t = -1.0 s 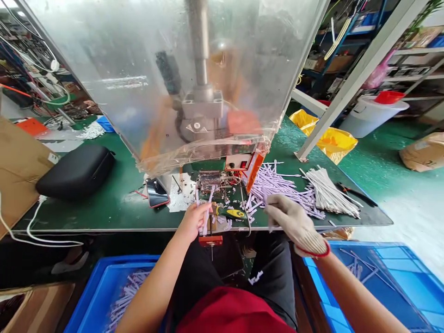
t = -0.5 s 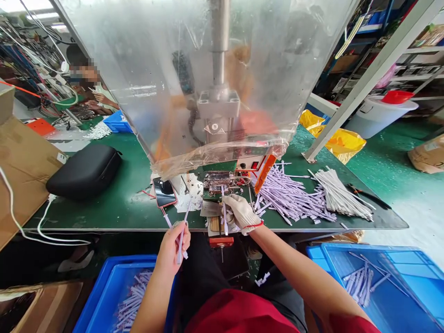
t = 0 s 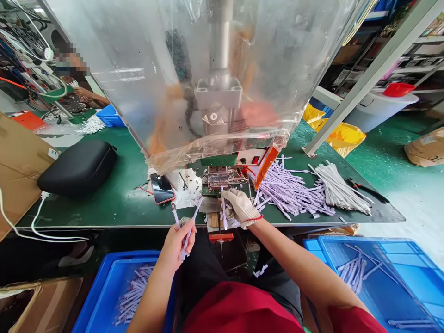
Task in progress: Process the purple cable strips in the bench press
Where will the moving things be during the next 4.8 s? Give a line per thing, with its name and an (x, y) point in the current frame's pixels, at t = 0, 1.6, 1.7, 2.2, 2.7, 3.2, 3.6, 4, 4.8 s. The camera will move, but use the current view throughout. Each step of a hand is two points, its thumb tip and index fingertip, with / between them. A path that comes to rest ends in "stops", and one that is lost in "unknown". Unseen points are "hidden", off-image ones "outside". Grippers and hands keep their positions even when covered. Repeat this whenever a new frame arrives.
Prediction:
bunch of purple cable strips: (183, 233) (199, 218) (194, 223) (183, 233) (184, 235) (202, 224) (186, 222) (210, 206) (175, 233)
purple cable strip: hidden (293, 174) (281, 200) (222, 207) (221, 208) (219, 206) (219, 206) (219, 206) hidden
left hand: (194, 219)/(194, 231) (210, 203)/(208, 214) (203, 209)/(202, 219) (192, 219)/(192, 230) (193, 221)/(195, 231) (213, 233)/(208, 239) (197, 213)/(195, 214) (225, 200)/(223, 206) (185, 221)/(186, 233)
right hand: (220, 191)/(226, 197) (294, 180)/(290, 177) (279, 193)/(274, 194) (218, 193)/(224, 201) (217, 191)/(223, 199) (228, 224)/(228, 230) (295, 191)/(292, 193) (303, 183)/(302, 184) (245, 212)/(244, 229)

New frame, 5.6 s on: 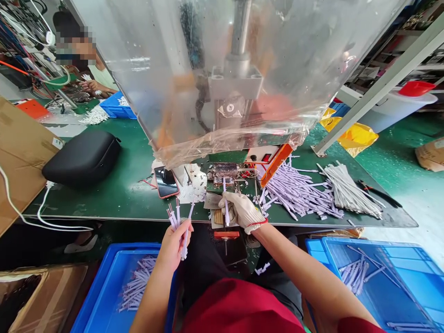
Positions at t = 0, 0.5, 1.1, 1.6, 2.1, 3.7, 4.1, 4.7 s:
bunch of purple cable strips: (180, 228) (192, 219) (187, 218) (215, 202) (194, 213) (207, 233) (197, 210) (195, 217)
purple cable strip: (225, 202) (225, 204) (225, 204) (225, 204) (205, 213) hidden hidden hidden
purple cable strip: hidden hidden hidden hidden (301, 170) (219, 206) (219, 206) hidden
left hand: (190, 219)/(190, 231) (207, 226)/(204, 235) (201, 211)/(198, 212) (230, 195)/(227, 202) (209, 207)/(208, 216) (214, 248)/(212, 250) (211, 201)/(211, 202) (210, 208)/(205, 217)
right hand: (224, 192)/(221, 205) (229, 204)/(230, 200) (303, 188)/(297, 187) (280, 178)/(281, 178) (298, 173)/(296, 173) (229, 235)/(228, 237) unknown

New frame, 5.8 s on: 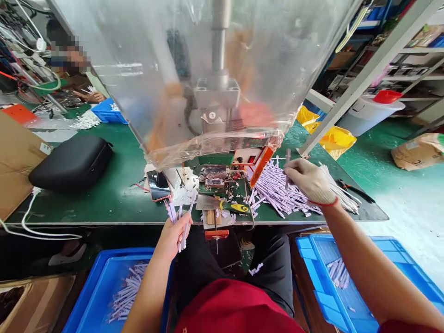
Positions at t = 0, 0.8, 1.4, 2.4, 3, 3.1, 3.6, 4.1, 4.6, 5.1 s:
bunch of purple cable strips: (178, 224) (175, 224) (177, 217) (200, 206) (190, 207) (186, 211) (174, 222) (178, 222) (198, 219) (195, 211)
purple cable strip: hidden (215, 203) (215, 205) (215, 205) (201, 211) hidden hidden hidden hidden hidden
purple cable strip: hidden hidden hidden hidden hidden (281, 198) (217, 204) stops
left hand: (190, 213)/(190, 224) (186, 213)/(184, 225) (194, 219)/(191, 228) (215, 201)/(214, 203) (204, 204)/(200, 212) (200, 204)/(194, 215) (185, 209)/(181, 221) (191, 211)/(191, 220) (212, 230)/(206, 234) (211, 203)/(209, 207)

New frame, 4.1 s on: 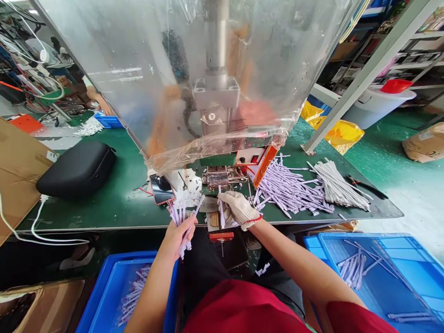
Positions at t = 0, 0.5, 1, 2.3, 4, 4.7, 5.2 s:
bunch of purple cable strips: (182, 226) (203, 222) (199, 214) (178, 232) (202, 211) (179, 229) (184, 227)
purple cable strip: hidden hidden hidden (220, 205) (210, 207) hidden hidden
purple cable strip: hidden hidden hidden hidden (290, 179) (219, 206) (219, 206)
left hand: (195, 214)/(196, 223) (217, 234)/(211, 237) (215, 205)/(213, 209) (189, 215)/(190, 224) (214, 202)/(213, 209) (189, 215)/(189, 227) (200, 221)/(196, 232)
right hand: (218, 194)/(221, 202) (229, 231)/(233, 237) (277, 189)/(277, 191) (217, 190)/(216, 201) (286, 181)/(287, 188) (218, 193)/(222, 200) (220, 193)/(224, 200)

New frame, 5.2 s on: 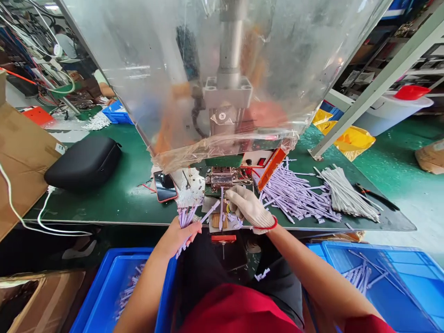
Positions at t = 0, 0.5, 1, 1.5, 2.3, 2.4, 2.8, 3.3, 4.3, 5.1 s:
bunch of purple cable strips: (186, 227) (179, 225) (212, 206) (186, 226) (186, 226) (189, 225) (209, 247) (195, 215) (194, 215) (190, 218)
purple cable strip: hidden hidden hidden (230, 213) (224, 208) (224, 207) (224, 207) (224, 207) (207, 214) hidden
purple cable strip: hidden hidden hidden hidden hidden hidden hidden hidden (257, 218) (224, 208)
left hand: (202, 222)/(198, 232) (199, 221)/(197, 225) (226, 202)/(220, 210) (197, 214)/(197, 224) (199, 221)/(195, 234) (204, 224)/(199, 236) (219, 258)/(208, 261) (210, 206)/(203, 217) (208, 207)/(206, 214) (202, 208)/(204, 212)
right hand: (224, 194)/(228, 202) (265, 213)/(266, 220) (284, 185)/(286, 190) (227, 199)/(230, 211) (222, 196)/(224, 201) (226, 200)/(226, 202) (247, 246)/(249, 255) (276, 195)/(280, 195) (256, 212)/(254, 215) (222, 195)/(223, 206)

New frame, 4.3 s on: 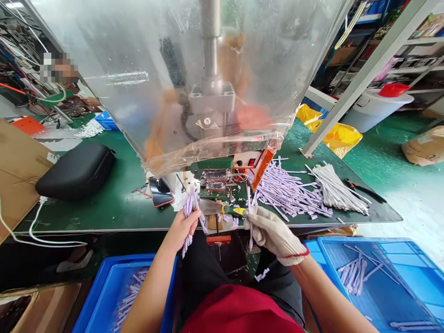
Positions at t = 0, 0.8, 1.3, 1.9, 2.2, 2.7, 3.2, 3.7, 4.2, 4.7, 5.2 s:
bunch of purple cable strips: (189, 218) (185, 221) (181, 223) (196, 232) (171, 224) (203, 213) (182, 225) (180, 227) (191, 222) (176, 221) (204, 214)
purple cable strip: (250, 217) (218, 209) (217, 209) (215, 209) (215, 209) (215, 209) hidden hidden hidden hidden hidden
purple cable strip: hidden hidden hidden hidden hidden (276, 203) (219, 210) (218, 209) (217, 209) (217, 209) (213, 210)
left hand: (201, 209)/(200, 217) (196, 210)/(199, 215) (194, 214)/(195, 223) (210, 237)/(199, 245) (186, 215)/(183, 224) (217, 203)/(214, 209) (193, 213)/(192, 222) (193, 216)/(194, 226) (204, 225)/(198, 238) (193, 215)/(183, 232) (216, 204)/(215, 212)
right hand: (248, 211)/(247, 214) (216, 197)/(217, 207) (214, 195)/(216, 206) (222, 233)/(224, 241) (277, 203)/(270, 205) (275, 189)/(275, 192) (217, 197)/(222, 204) (214, 193)/(220, 200) (215, 208)/(220, 214) (296, 196)/(291, 194) unknown

